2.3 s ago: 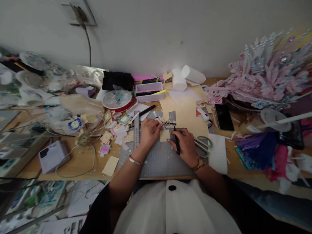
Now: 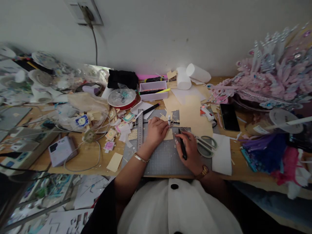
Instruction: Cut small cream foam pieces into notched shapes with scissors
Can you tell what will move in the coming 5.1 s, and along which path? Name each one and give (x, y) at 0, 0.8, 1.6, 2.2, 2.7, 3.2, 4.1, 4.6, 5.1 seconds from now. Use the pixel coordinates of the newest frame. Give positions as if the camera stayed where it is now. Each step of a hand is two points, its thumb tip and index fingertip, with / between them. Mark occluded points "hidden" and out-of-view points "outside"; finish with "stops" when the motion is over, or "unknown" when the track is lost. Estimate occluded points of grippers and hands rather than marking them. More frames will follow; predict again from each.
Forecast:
black pen-shaped craft tool: (182, 146) (177, 143) (176, 141) (176, 141) (177, 140) (179, 138) (187, 123) (185, 121) (181, 119)
right hand: (178, 142)/(175, 136) (172, 138)/(171, 138) (171, 137)/(170, 137) (172, 137)/(171, 138) (173, 136)/(172, 137) (174, 134)/(174, 136) (178, 120)/(179, 126) (176, 122)/(177, 125) (174, 122)/(175, 123)

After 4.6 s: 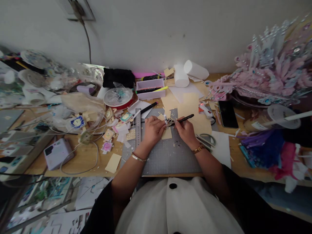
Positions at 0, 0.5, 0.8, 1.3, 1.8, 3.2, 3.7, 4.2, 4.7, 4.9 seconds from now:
black pen-shaped craft tool: (183, 120) (180, 118) (177, 114) (177, 113) (170, 111) (188, 132) (184, 134) (185, 134) (182, 134) (182, 134)
white pen: (166, 121) (167, 120) (168, 120) (168, 121) (168, 120) (157, 118) (152, 114) (157, 119) (160, 121) (159, 121)
left hand: (166, 124)/(165, 127) (167, 125)/(166, 127) (167, 125)/(167, 126) (167, 125)/(168, 126) (167, 126)/(168, 125) (159, 121)/(160, 124) (157, 120)/(157, 124) (160, 123)/(161, 124) (162, 126)/(162, 127) (163, 126)/(162, 127)
right hand: (175, 121)/(176, 124) (173, 120)/(173, 122) (171, 118)/(171, 120) (170, 118)/(170, 120) (165, 117)/(166, 120) (179, 127)/(179, 126) (176, 129)/(175, 127) (176, 130)/(177, 132) stops

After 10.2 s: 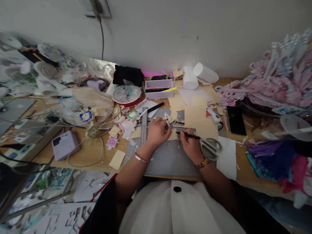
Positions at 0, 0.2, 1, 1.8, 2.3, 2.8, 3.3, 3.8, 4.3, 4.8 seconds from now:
right hand: (182, 132)/(182, 136) (181, 133)/(182, 136) (182, 133)/(182, 136) (182, 133)/(184, 139) (181, 134)/(183, 139) (183, 134)/(184, 140) stops

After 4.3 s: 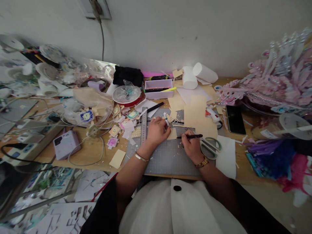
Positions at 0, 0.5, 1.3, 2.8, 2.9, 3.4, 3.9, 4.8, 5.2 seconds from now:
black pen-shaped craft tool: (192, 136) (192, 136) (182, 133) (195, 130) (191, 131) (181, 130) (180, 130) (180, 131) (184, 131)
white pen: (166, 120) (167, 120) (156, 112) (155, 118) stops
left hand: (168, 127)/(167, 128) (168, 127)/(168, 128) (156, 119)/(155, 123) (173, 142)/(173, 134) (177, 149)/(175, 137) (182, 154)/(175, 138) stops
right hand: (183, 134)/(185, 141) (182, 133)/(184, 140) (174, 136)/(176, 130) (185, 124)/(182, 125) (181, 127)/(180, 127) (173, 127)/(174, 132) (173, 127)/(174, 132) (173, 128)/(174, 133) (176, 127)/(177, 132)

